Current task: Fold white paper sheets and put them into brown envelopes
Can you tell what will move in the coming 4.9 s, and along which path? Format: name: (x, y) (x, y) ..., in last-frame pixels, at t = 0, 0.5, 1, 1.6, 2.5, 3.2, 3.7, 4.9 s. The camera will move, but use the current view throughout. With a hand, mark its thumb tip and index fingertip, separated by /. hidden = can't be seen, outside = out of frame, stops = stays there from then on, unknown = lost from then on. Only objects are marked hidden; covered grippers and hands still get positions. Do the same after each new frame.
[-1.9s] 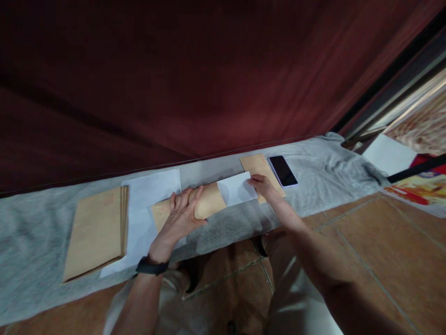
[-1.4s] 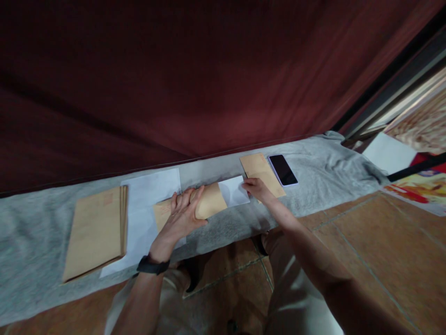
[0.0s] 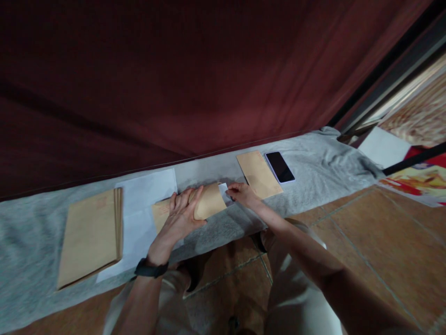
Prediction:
brown envelope: (191, 207) (193, 206) (194, 205) (195, 205) (200, 194) (209, 177) (205, 180) (213, 188)
left hand: (203, 218)/(202, 188) (205, 218)/(204, 188) (206, 218)/(206, 188) (207, 217)/(207, 188) (210, 213)/(204, 186) (213, 197)/(213, 199) (217, 200)/(216, 198) (214, 209)/(206, 203)
right hand: (227, 193)/(226, 196) (228, 196)/(223, 198) (226, 196)/(224, 195) (226, 196)/(224, 197) (228, 192)/(227, 192) (229, 187)/(230, 186) (224, 194)/(227, 193) (226, 203)/(230, 201)

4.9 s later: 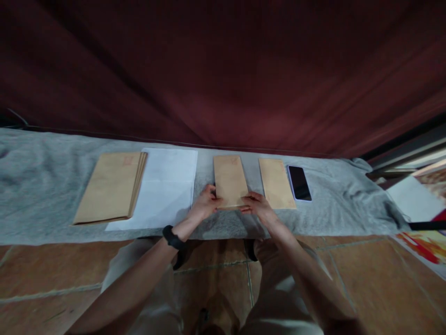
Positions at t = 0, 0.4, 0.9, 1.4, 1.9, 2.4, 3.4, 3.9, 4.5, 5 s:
brown envelope: (231, 181) (231, 183) (231, 189) (231, 189) (230, 189) (230, 189) (230, 189) (230, 187) (232, 187) (236, 189)
left hand: (226, 201)/(219, 193) (236, 202)/(243, 191) (242, 184)/(246, 173) (246, 193)/(245, 177) (248, 217)/(250, 199) (249, 219)/(252, 207) (230, 175)/(235, 166) (237, 197)/(241, 183) (243, 224)/(248, 211) (239, 220)/(244, 212)

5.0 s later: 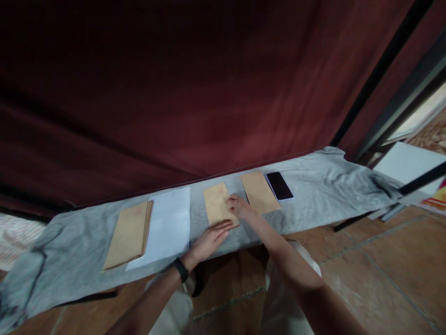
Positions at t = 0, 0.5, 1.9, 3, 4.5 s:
left hand: (228, 233)/(234, 226) (221, 194)/(223, 187) (230, 215)/(231, 202) (235, 241)/(240, 223) (221, 213)/(213, 210)

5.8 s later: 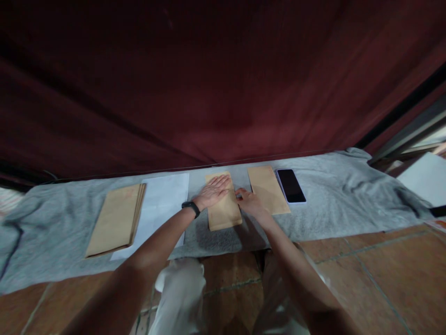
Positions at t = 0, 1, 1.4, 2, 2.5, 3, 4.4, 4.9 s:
left hand: (227, 191)/(231, 180) (235, 219)/(240, 207) (240, 236)/(243, 220) (235, 244)/(243, 232) (224, 193)/(227, 183) (231, 210)/(233, 194) (234, 222)/(240, 208) (235, 229)/(241, 216)

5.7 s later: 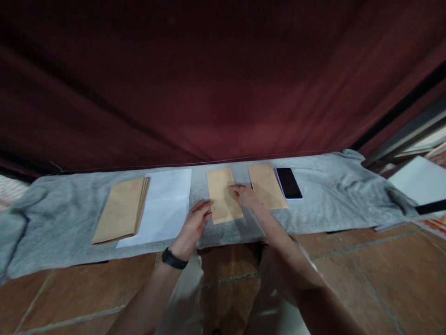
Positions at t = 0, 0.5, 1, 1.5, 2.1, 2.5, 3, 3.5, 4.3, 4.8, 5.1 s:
brown envelope: (224, 195) (217, 182) (224, 198) (225, 195) (223, 194) stops
left hand: (210, 205)/(206, 202) (206, 192)/(207, 193) (235, 218)/(238, 219) (222, 198)/(222, 193) (216, 199)/(215, 185) (212, 199)/(211, 188) (228, 201)/(232, 191) (227, 214)/(232, 201) (221, 218)/(225, 216) stops
right hand: (235, 193)/(230, 189) (233, 184)/(227, 182) (237, 187)/(235, 185) (234, 188)/(233, 183) (236, 188)/(231, 184) (230, 200)/(224, 193) (230, 207)/(226, 197) (235, 217)/(226, 206) (236, 215)/(235, 218) (236, 214)/(234, 214) (235, 210)/(230, 208)

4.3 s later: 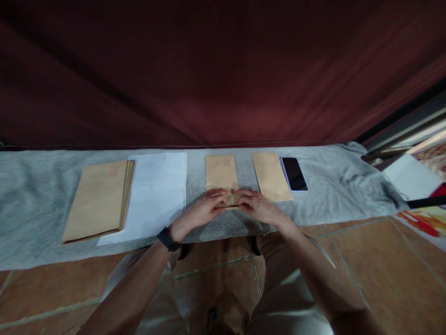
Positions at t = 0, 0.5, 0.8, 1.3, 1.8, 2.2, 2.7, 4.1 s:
left hand: (224, 210)/(228, 208) (223, 208)/(226, 209) (221, 207)/(226, 205) (214, 205)/(216, 184) (216, 205)/(218, 189) (220, 199)/(221, 180) (233, 174)/(234, 162) (227, 203)/(229, 188)
right hand: (240, 207)/(238, 210) (240, 206)/(238, 206) (239, 202)/(233, 200) (216, 209)/(219, 191) (228, 203)/(233, 186) (229, 204)/(236, 186) (228, 204)/(236, 185) (230, 203)/(227, 188)

